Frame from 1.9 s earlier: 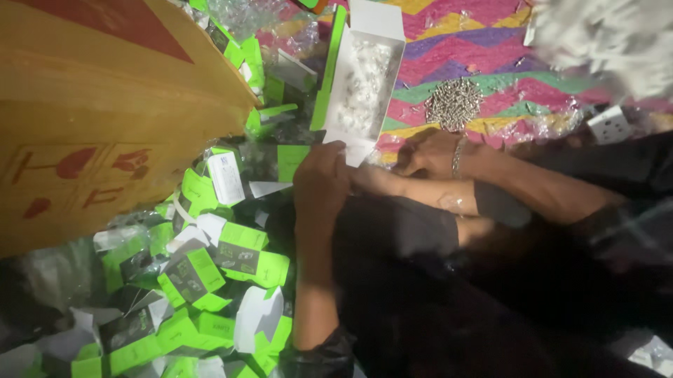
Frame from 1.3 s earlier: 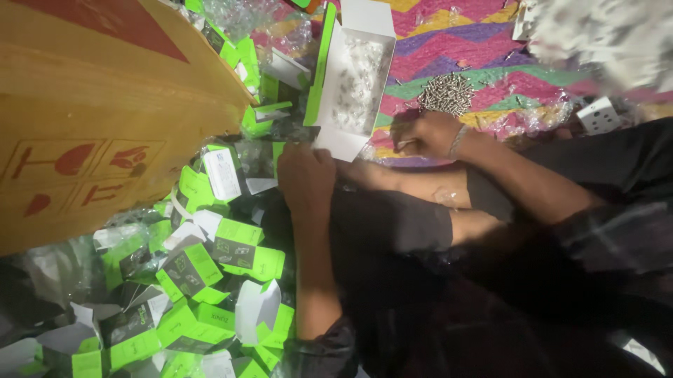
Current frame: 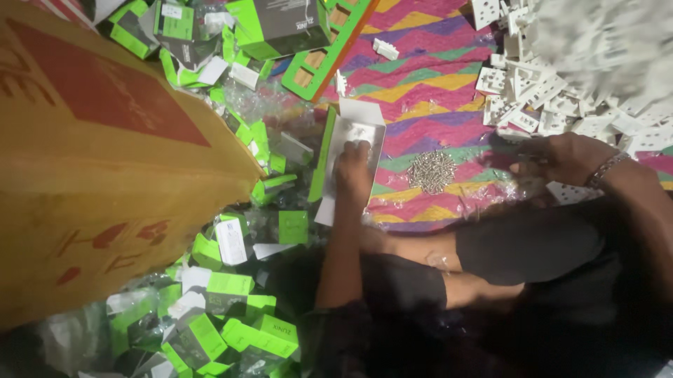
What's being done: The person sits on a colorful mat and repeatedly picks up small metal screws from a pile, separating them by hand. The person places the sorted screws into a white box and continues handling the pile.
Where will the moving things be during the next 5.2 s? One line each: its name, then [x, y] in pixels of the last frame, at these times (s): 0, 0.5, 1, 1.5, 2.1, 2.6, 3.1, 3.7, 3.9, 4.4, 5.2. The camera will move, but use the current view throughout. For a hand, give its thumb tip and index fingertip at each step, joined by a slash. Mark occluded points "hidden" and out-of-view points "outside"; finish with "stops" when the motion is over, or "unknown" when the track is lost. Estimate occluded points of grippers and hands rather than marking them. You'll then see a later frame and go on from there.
left hand: [362, 161]/[368, 144] [358, 144]/[358, 136] [379, 164]/[377, 147] [424, 205]/[426, 191] [439, 235]/[447, 220] [369, 232]/[367, 218] [404, 214]/[406, 204] [445, 229]/[438, 219] [464, 240]/[454, 227] [459, 232]/[451, 225] [420, 223]/[424, 224]
right hand: [520, 170]/[518, 155] [518, 155]/[521, 139] [526, 157]/[530, 147] [489, 216]/[494, 205] [482, 253]/[496, 248] outside [438, 364]/[445, 355] outside outside outside outside

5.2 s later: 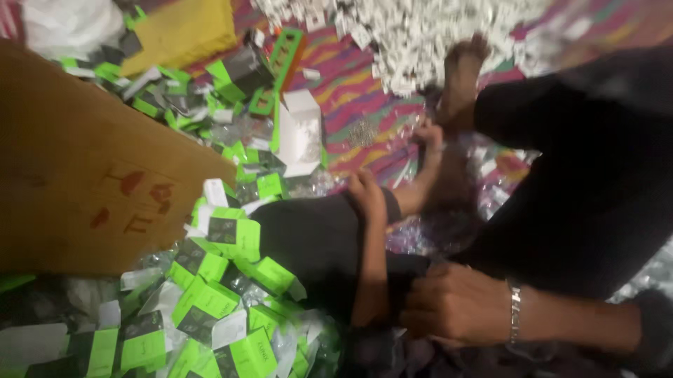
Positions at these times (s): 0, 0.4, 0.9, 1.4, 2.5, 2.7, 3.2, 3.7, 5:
thin metal blade: hidden hidden [360, 118] [371, 142] [373, 142] [366, 147] [375, 163] [380, 130] [389, 127]
small clear screw packets: hidden [319, 130] [336, 170] [366, 157] [368, 158] [363, 157] [369, 163] [373, 160] [381, 159]
left hand: [360, 163]/[367, 169] [306, 126]/[314, 127] [328, 155]/[336, 159] [360, 158]/[366, 157] [367, 161]/[371, 161] [362, 159]/[364, 160] [366, 160]/[367, 158] [372, 161]/[371, 156] [382, 163]/[386, 166]
right hand: [413, 334]/[413, 320] [388, 252]/[389, 234] [358, 132]/[353, 126] [369, 154]/[369, 157] [368, 146]/[373, 157] [368, 147]/[367, 151] [373, 164]/[374, 163] [378, 135]/[379, 137] [381, 139]/[385, 146]

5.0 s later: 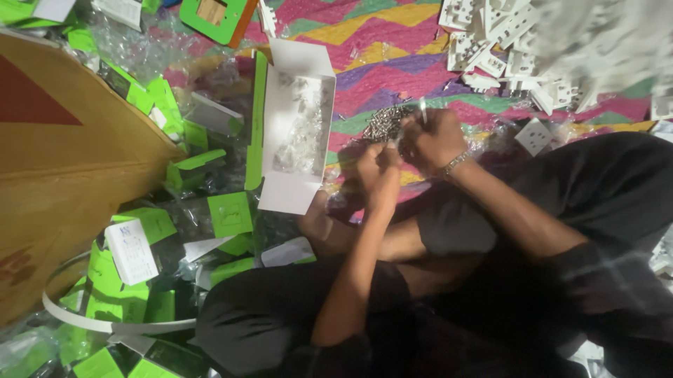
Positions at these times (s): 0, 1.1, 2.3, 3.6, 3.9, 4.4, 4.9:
thin metal blade: [423, 109] [411, 115] [411, 113] [405, 105] [413, 103] [384, 141] [375, 135]
small clear screw packets: [392, 145] [394, 147] [391, 134] [374, 137] [390, 133] [376, 149] [370, 144]
left hand: [390, 145]/[392, 147] [386, 141]/[387, 139] [392, 137]/[390, 131] [377, 133]/[380, 137] [388, 132]/[390, 135] [350, 128]/[378, 120] [371, 161]/[365, 147]
right hand: [404, 123]/[408, 136] [394, 139]/[394, 137] [401, 132]/[398, 134] [407, 124]/[408, 117] [414, 118]/[415, 112] [390, 155]/[379, 139] [375, 156]/[377, 147]

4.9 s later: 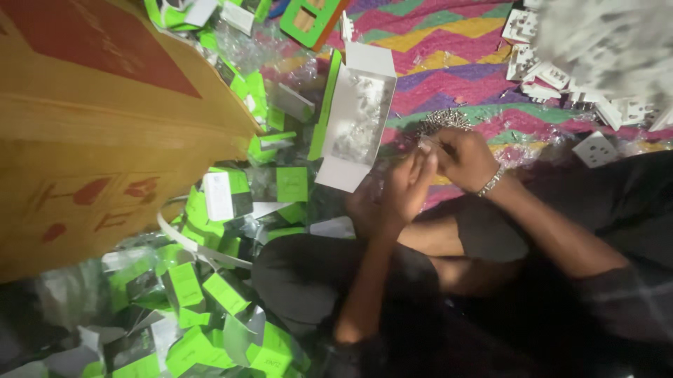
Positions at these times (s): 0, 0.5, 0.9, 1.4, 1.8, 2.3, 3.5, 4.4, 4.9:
handful of clear screw packets: hidden hidden [362, 121] [353, 114] [447, 63] stops
handful of clear screw packets: hidden hidden hidden hidden hidden hidden [373, 123] [430, 81] [447, 58]
left hand: [423, 160]/[420, 148] [372, 134]/[376, 108] [369, 120]/[369, 119] [355, 100]/[357, 96] [459, 60]/[458, 55] [475, 72]/[474, 48] [389, 146]/[393, 141] [433, 87]/[436, 79] [464, 67]/[467, 48]
right hand: [428, 158]/[432, 150] [424, 194]/[414, 171] [426, 193]/[414, 178] [423, 193]/[412, 178] [420, 199]/[411, 181] [425, 203]/[415, 182] [417, 194]/[407, 180] [411, 197]/[403, 181] [424, 202]/[413, 183]

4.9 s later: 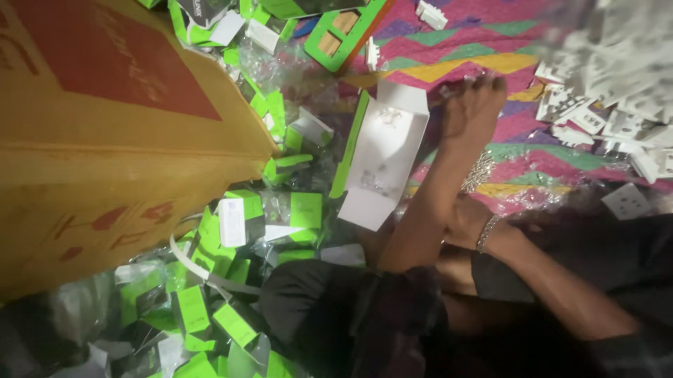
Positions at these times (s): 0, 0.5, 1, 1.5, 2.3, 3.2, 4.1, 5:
small clear screw packet: hidden hidden [451, 169] [470, 169] [467, 175] [468, 171] [471, 171] [476, 170]
left hand: [490, 97]/[495, 78] [474, 92]/[476, 76] [452, 176]/[448, 154] [471, 164]/[474, 162] [462, 162]/[464, 158] [471, 173]/[463, 157] [472, 173]/[475, 172] [472, 175]/[473, 164]
right hand: [438, 229]/[427, 208] [430, 220]/[433, 212] [455, 178]/[456, 166] [479, 166]/[477, 169] [474, 179]/[470, 164] [476, 166]/[472, 164] [477, 165]/[480, 176] [476, 169]/[485, 164]

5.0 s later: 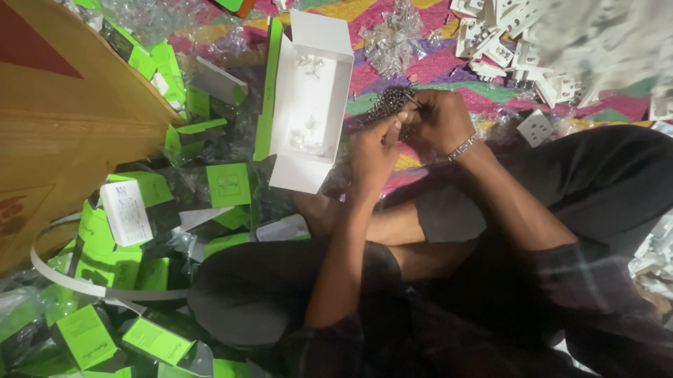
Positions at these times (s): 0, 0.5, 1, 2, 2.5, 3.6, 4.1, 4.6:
thin metal blade: [414, 102] [411, 102] [425, 92] [416, 67] [412, 57] [405, 65] [420, 61] [426, 99]
small clear screw packet: [402, 119] [401, 124] [403, 114] [384, 125] hidden hidden hidden hidden
small clear screw packet: hidden hidden hidden hidden hidden [391, 76] [403, 80] [416, 113]
left hand: [399, 124]/[398, 113] [398, 121]/[396, 114] [400, 126]/[401, 125] [392, 118]/[387, 108] [392, 124]/[392, 116] [396, 120]/[394, 111] [396, 113]/[389, 102] [414, 115]/[417, 114]
right hand: [402, 118]/[408, 112] [408, 122]/[407, 123] [413, 110]/[410, 110] [414, 110]/[417, 114] [401, 64]/[413, 63] [396, 75]/[399, 67] [404, 84]/[410, 82] [423, 117]/[427, 110]

